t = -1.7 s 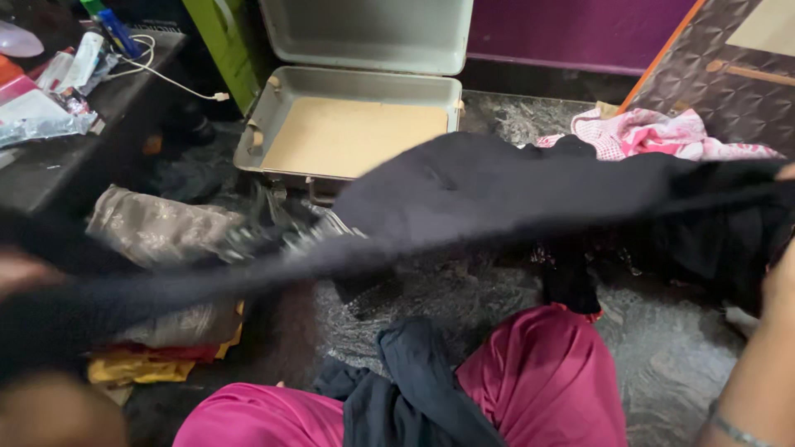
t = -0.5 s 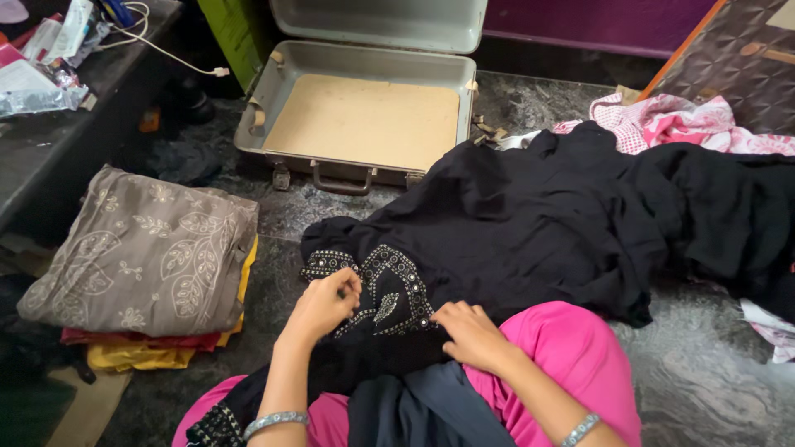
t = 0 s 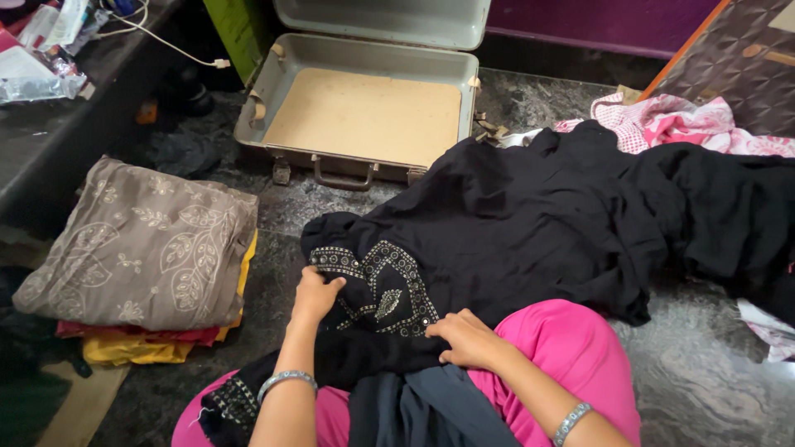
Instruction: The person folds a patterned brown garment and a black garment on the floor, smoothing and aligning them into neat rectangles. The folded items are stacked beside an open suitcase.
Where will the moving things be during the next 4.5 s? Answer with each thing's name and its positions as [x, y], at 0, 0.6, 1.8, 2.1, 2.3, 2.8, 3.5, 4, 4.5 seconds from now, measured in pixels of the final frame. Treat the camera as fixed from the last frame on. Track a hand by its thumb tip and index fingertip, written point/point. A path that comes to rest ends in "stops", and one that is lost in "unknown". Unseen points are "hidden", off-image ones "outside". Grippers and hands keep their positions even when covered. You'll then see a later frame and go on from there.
black garment with embroidered neckline: [478, 242] [479, 244] [474, 253] [479, 249] [482, 239] [494, 247] [478, 256] [457, 245] [457, 245]
left hand: [341, 280]/[312, 268] [318, 252]/[309, 229] [392, 371]/[395, 368] [328, 273]/[291, 262] [373, 286]/[352, 265] [386, 261]/[392, 271] [369, 292]/[331, 278] [258, 224]/[230, 208] [391, 319]/[383, 315]
right hand: [442, 362]/[429, 337] [439, 395]/[427, 386] [487, 280]/[494, 261] [490, 272]/[492, 262] [472, 266]/[463, 255] [403, 304]/[398, 275] [386, 388]/[360, 376] [390, 342]/[370, 308] [464, 318]/[464, 301]

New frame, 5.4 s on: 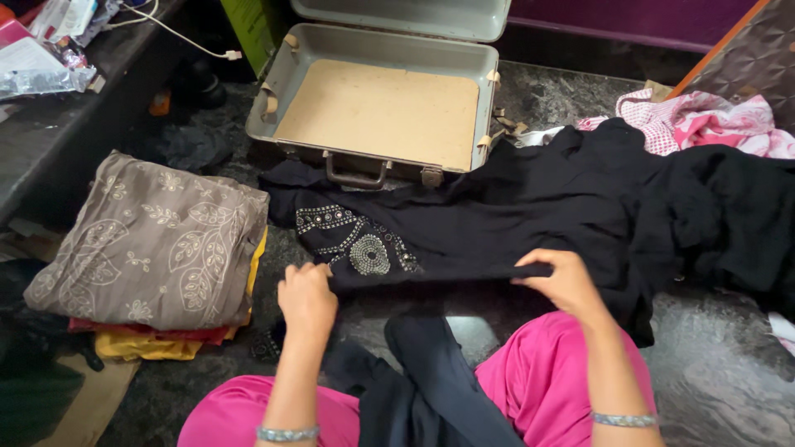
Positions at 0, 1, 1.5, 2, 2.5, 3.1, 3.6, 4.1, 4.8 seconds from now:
black garment with embroidered neckline: [466, 236] [465, 260] [461, 247] [456, 261] [460, 264] [452, 263] [457, 250] [462, 259] [437, 248]
left hand: [324, 289]/[330, 276] [317, 346]/[320, 337] [330, 288]/[335, 263] [325, 322]/[338, 313] [318, 288]/[317, 284] [298, 246]/[303, 242] [408, 251]/[399, 234] [426, 283]/[420, 270] [277, 256]/[280, 242]
right hand: [518, 281]/[519, 273] [527, 316]/[524, 305] [534, 275]/[515, 257] [535, 279]/[523, 276] [524, 288]/[522, 272] [518, 237]/[526, 230] [518, 219]/[527, 216] [521, 223]/[535, 221] [522, 249]/[513, 239]

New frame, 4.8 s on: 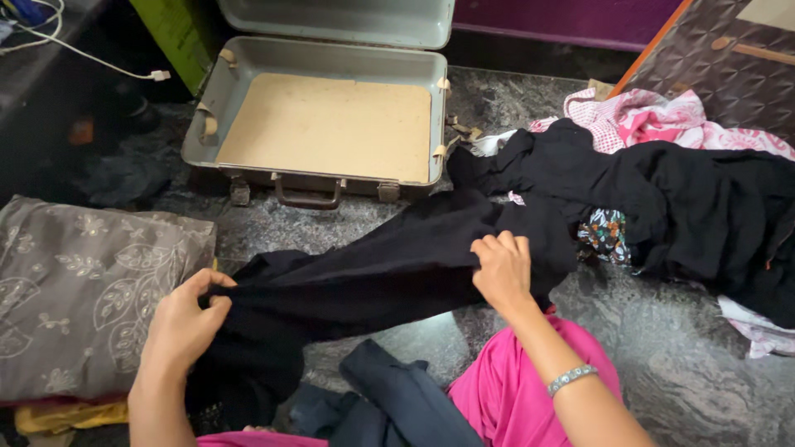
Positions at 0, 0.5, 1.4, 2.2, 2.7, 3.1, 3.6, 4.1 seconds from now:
black garment with embroidered neckline: [397, 271] [392, 276] [395, 286] [400, 284] [394, 286] [397, 288] [401, 290] [392, 291]
left hand: [223, 297]/[226, 280] [229, 310]/[229, 292] [214, 345]/[229, 328] [214, 347]/[231, 330] [218, 346]/[233, 330] [236, 335]/[246, 314] [245, 353]/[251, 337] [248, 353]/[259, 337]
right hand: [484, 263]/[475, 253] [527, 235]/[520, 226] [537, 325]/[541, 305] [484, 287]/[485, 282] [491, 261]/[494, 260] [570, 247]/[572, 244] [472, 309]/[466, 298] [444, 329]/[439, 318]

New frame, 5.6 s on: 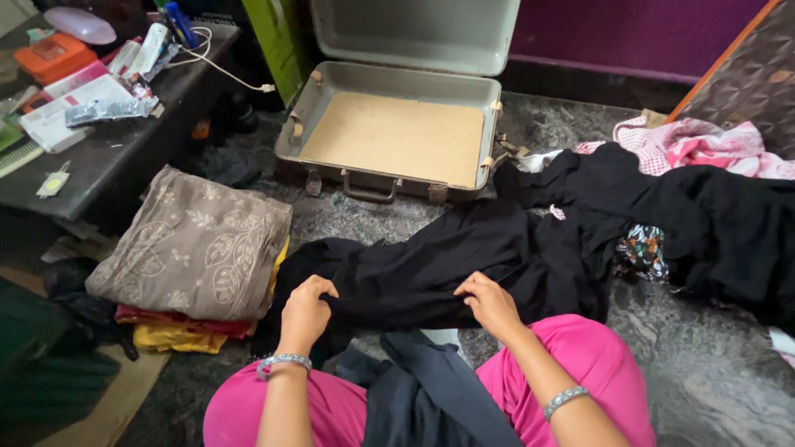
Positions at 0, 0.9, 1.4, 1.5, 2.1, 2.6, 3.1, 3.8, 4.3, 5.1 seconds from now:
left hand: [319, 304]/[333, 296] [321, 299]/[334, 293] [319, 298]/[333, 292] [319, 296]/[333, 292] [319, 300]/[333, 294] [315, 294]/[328, 291] [317, 295]/[329, 290] [335, 306]/[362, 286] [336, 304]/[364, 292] [369, 324]/[370, 291]
right hand: [465, 301]/[459, 293] [461, 310]/[462, 302] [466, 322]/[467, 308] [468, 311]/[467, 301] [473, 307]/[475, 301] [491, 274]/[494, 267] [498, 279]/[496, 266] [495, 280]/[489, 274] [489, 279]/[486, 271] [485, 274]/[480, 269]

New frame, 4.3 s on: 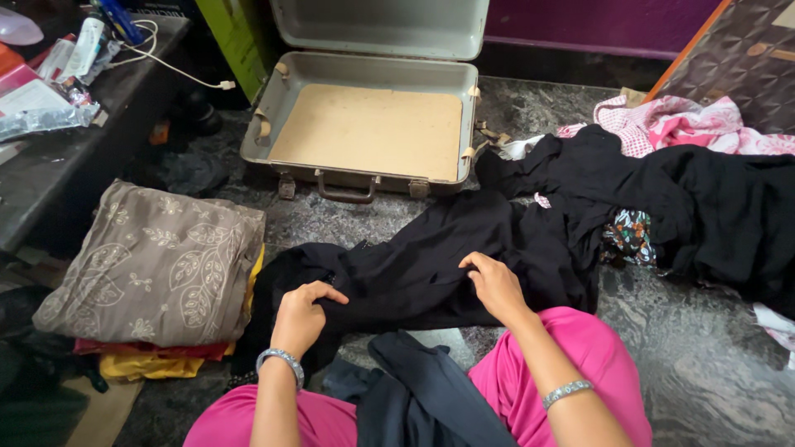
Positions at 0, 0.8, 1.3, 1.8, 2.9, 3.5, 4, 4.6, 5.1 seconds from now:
black garment with embroidered neckline: [422, 271] [421, 272] [414, 273] [413, 275] [414, 284] [417, 288] stops
left hand: [312, 312]/[340, 297] [348, 329]/[347, 294] [337, 309]/[350, 288] [315, 299]/[339, 281] [316, 299]/[329, 300] [297, 285]/[309, 285] [293, 294]/[304, 296] [307, 302]/[325, 295] [286, 295]/[298, 293]
right hand: [469, 272]/[465, 264] [464, 267]/[459, 262] [459, 284]/[439, 259] [450, 285]/[437, 273] [453, 275]/[439, 271] [443, 294]/[439, 293] [443, 275]/[433, 265] [436, 270]/[414, 246] [464, 268]/[467, 263]

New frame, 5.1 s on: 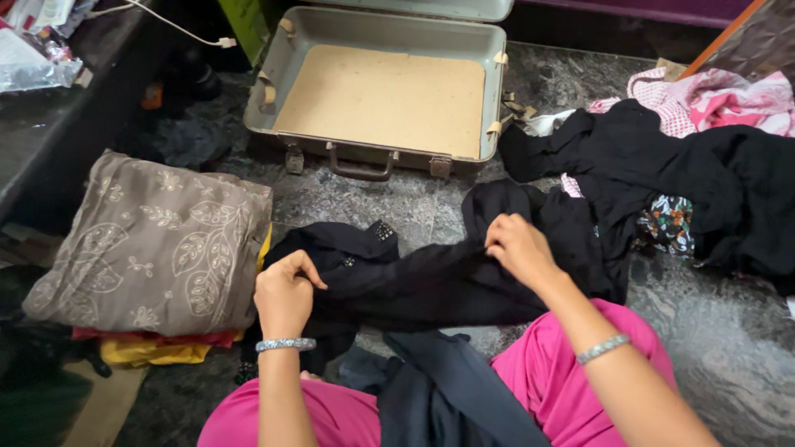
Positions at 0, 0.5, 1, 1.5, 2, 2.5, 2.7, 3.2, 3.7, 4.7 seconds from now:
black garment with embroidered neckline: [437, 276] [442, 276] [439, 279] [441, 268] [437, 275] [441, 260] [461, 247] [465, 254] [469, 254] [484, 257]
left hand: [302, 279]/[316, 277] [300, 278]/[314, 274] [317, 261]/[315, 241] [338, 276]/[333, 263] [323, 260]/[322, 254] [360, 261]/[346, 253] [374, 290]/[364, 277] [358, 274]/[359, 259] [353, 333]/[361, 287] [390, 292]/[393, 282]
right hand: [489, 252]/[493, 247] [498, 273]/[502, 268] [473, 291]/[474, 265] [544, 221]/[540, 214] [465, 277]/[462, 264] [549, 228]/[541, 211] [672, 223]/[675, 213] [563, 243]/[571, 217] [532, 288]/[527, 277] [581, 253]/[577, 250]

